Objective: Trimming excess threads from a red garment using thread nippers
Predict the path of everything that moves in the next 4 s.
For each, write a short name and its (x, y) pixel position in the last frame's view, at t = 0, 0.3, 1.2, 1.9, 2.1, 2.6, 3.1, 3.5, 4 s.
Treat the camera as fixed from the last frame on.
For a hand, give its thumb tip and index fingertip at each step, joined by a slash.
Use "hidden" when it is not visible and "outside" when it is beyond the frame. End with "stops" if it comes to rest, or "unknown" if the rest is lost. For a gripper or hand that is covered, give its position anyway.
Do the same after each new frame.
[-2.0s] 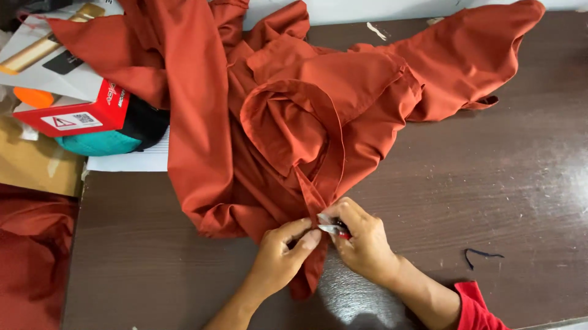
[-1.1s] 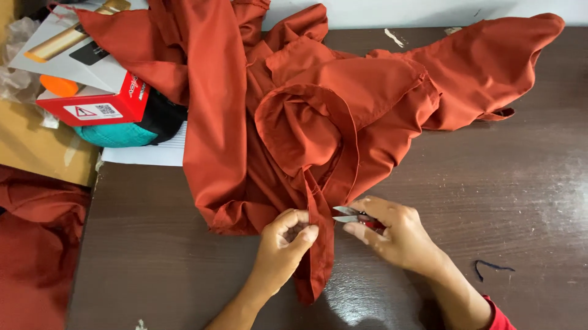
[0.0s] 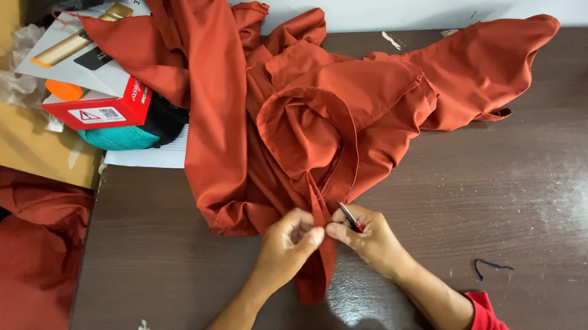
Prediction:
red-handled thread nippers: (351, 218) (334, 249) (341, 224) (338, 225) (340, 227) (349, 236) (339, 225) stops
left hand: (320, 234)/(316, 237) (305, 214)/(307, 210) (309, 228)/(313, 213) (310, 228)/(315, 214) (310, 229)/(314, 213) (317, 232)/(321, 217) (313, 230)/(316, 219) (312, 231)/(317, 221) (313, 232)/(322, 219)
right hand: (327, 228)/(339, 233) (311, 255)/(319, 252) (329, 233)/(333, 223) (328, 236)/(333, 222) (330, 232)/(340, 236) (324, 249)/(335, 254) (329, 234)/(337, 220) (335, 226)/(334, 223) (333, 226)/(333, 224)

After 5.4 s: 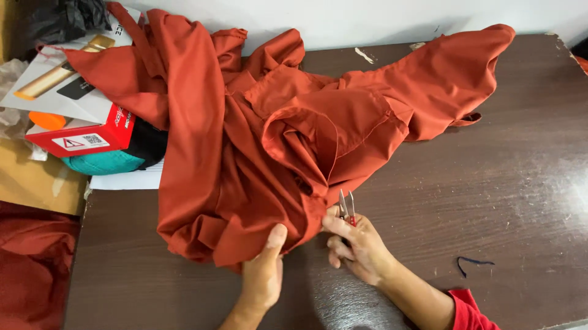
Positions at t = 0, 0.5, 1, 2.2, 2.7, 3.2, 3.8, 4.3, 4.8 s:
rust-red garment: (280, 147) (274, 151) (271, 151) (284, 153) (295, 147) (298, 147) (282, 144) (284, 146) (288, 145)
red-handled thread nippers: (348, 210) (277, 168) hidden (373, 205) (360, 197) (349, 213) (333, 215) (346, 202) (354, 211)
left hand: (280, 228)/(274, 218) (260, 215)/(262, 209) (268, 223)/(272, 224) (261, 215)/(252, 251) (309, 213)/(311, 207) (296, 212)/(300, 204) (305, 216)/(316, 208) (309, 216)/(319, 214) (290, 206)/(324, 209)
right hand: (324, 219)/(331, 222) (291, 177)/(283, 164) (404, 170)/(386, 158) (353, 207)/(346, 200) (344, 195)/(338, 192) (334, 209)/(331, 199) (318, 207)/(319, 214) (326, 214)/(329, 223) (347, 216)/(344, 211)

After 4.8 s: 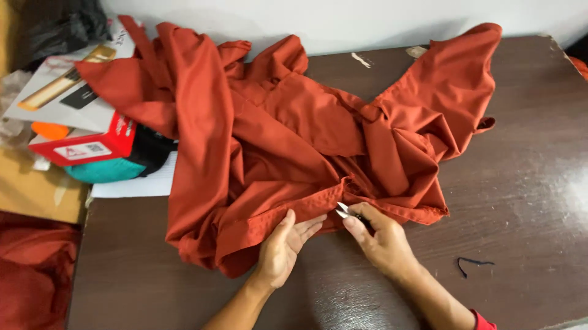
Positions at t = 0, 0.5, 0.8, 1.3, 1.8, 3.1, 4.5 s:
red-handled thread nippers: (353, 215) (342, 215) (340, 215) (339, 216) (342, 216) (341, 226) (360, 214)
left hand: (290, 211)/(324, 213) (290, 215)/(319, 219) (294, 215)/(324, 217) (295, 216)/(327, 217) (294, 216)/(325, 219) (294, 216)/(327, 220) (301, 219)/(333, 220)
right hand: (346, 220)/(343, 214) (337, 219)/(345, 208) (338, 220)/(342, 209) (335, 220)/(340, 214) (339, 219)/(345, 209) (337, 235)/(343, 222) (341, 212)/(340, 212)

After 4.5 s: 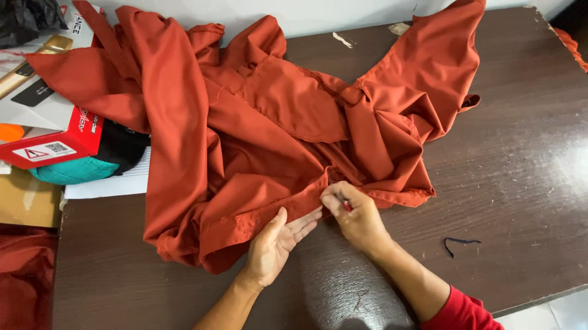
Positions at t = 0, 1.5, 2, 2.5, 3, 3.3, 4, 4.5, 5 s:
rust-red garment: (271, 136) (246, 147) (256, 144) (249, 148) (250, 147) (254, 145) (257, 144) (242, 149) (244, 149)
red-handled thread nippers: (344, 201) (286, 230) (298, 238) (288, 211) (291, 213) (289, 214) (310, 250) (311, 225) (321, 224)
left hand: (282, 209)/(316, 208) (260, 224)/(265, 232) (239, 214)/(250, 211) (244, 218)/(257, 221) (255, 220)/(248, 239) (264, 223)/(260, 241) (260, 228)/(276, 215) (261, 223)/(240, 251) (257, 224)/(239, 243)
right hand: (324, 199)/(323, 200) (285, 218)/(270, 217) (278, 256)/(292, 247) (286, 219)/(290, 204) (288, 221)/(291, 210) (286, 222)/(290, 210) (281, 252)/(298, 257) (294, 217)/(292, 223) (293, 216)/(291, 212)

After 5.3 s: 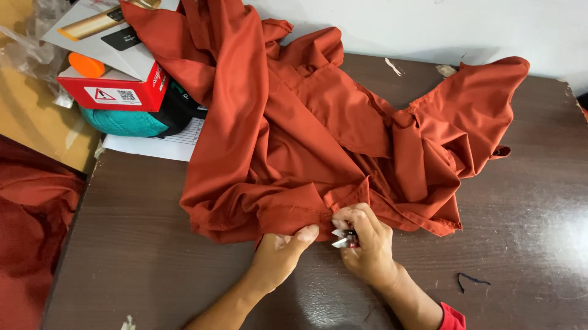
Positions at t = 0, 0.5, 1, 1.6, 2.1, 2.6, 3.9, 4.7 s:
rust-red garment: (308, 140) (310, 141) (310, 140) (314, 136) (318, 137) (321, 137) (319, 137) (315, 139)
red-handled thread nippers: (347, 239) (330, 272) (355, 226) (351, 213) (360, 228) (341, 244) (351, 224) (356, 251)
left hand: (316, 228)/(300, 240) (303, 214)/(276, 232) (310, 223)/(305, 231) (318, 228)/(317, 242) (314, 224)/(289, 247) (321, 236)/(306, 258) (312, 220)/(306, 229) (324, 242)/(309, 243)
right hand: (353, 241)/(338, 221) (328, 277)/(322, 270) (333, 230)/(339, 204) (333, 217)/(335, 227) (340, 224)/(345, 215) (349, 237)/(336, 233) (334, 234)/(339, 214) (334, 255)/(332, 259)

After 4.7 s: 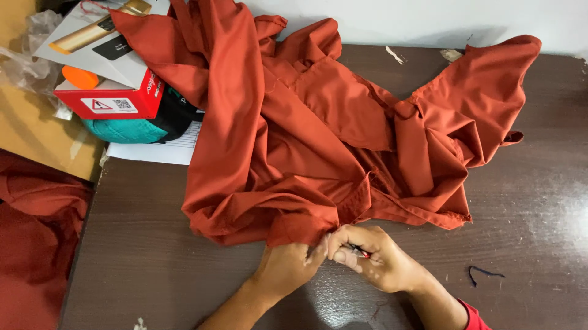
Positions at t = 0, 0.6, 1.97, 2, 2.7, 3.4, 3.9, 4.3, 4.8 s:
red-handled thread nippers: (357, 251) (340, 221) (336, 222) (337, 222) (339, 221) (349, 234) (399, 183) (380, 177) (392, 201)
left hand: (327, 241)/(312, 243) (309, 226)/(284, 250) (317, 221)/(324, 231) (317, 221)/(325, 231) (318, 225)/(326, 229) (328, 235)/(336, 235) (250, 192)/(255, 201) (232, 184)/(239, 172) (310, 211)/(312, 225)
right hand: (335, 256)/(333, 261) (333, 229)/(333, 227) (329, 230)/(333, 218) (329, 230)/(333, 217) (331, 231)/(338, 213) (334, 233)/(332, 227) (384, 179)/(376, 175) (358, 185)/(365, 176) (384, 203)/(387, 180)

